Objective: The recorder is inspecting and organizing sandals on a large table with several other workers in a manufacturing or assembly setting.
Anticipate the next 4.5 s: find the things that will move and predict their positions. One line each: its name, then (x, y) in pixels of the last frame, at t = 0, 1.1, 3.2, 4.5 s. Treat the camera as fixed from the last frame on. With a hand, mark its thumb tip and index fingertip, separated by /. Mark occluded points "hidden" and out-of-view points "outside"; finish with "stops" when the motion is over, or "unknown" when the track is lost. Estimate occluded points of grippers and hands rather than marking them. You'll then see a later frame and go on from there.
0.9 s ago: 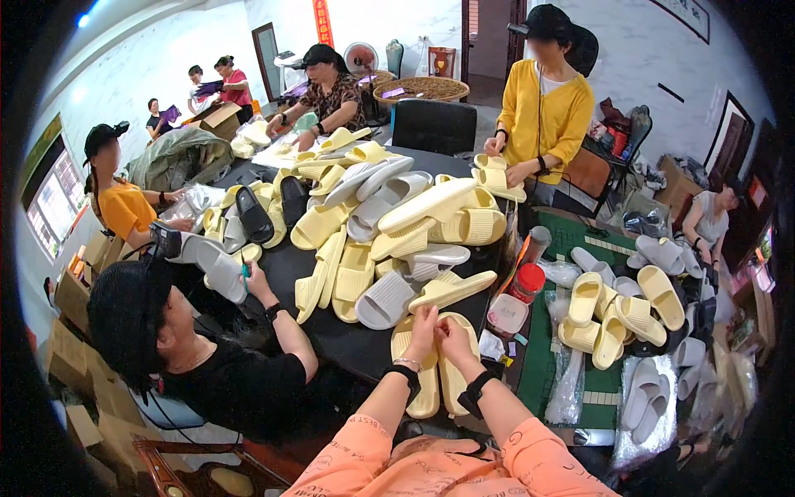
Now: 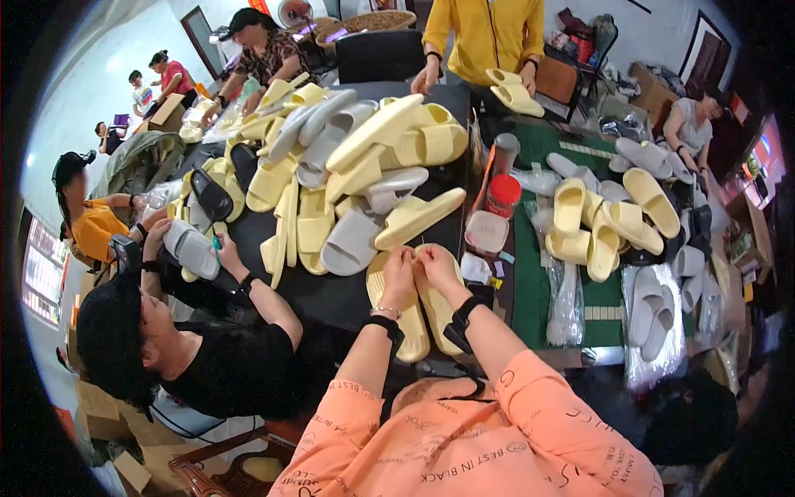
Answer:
right hand: (421, 252)/(420, 255) (418, 258)/(418, 261) (414, 258)/(415, 260) (405, 323)/(406, 302)

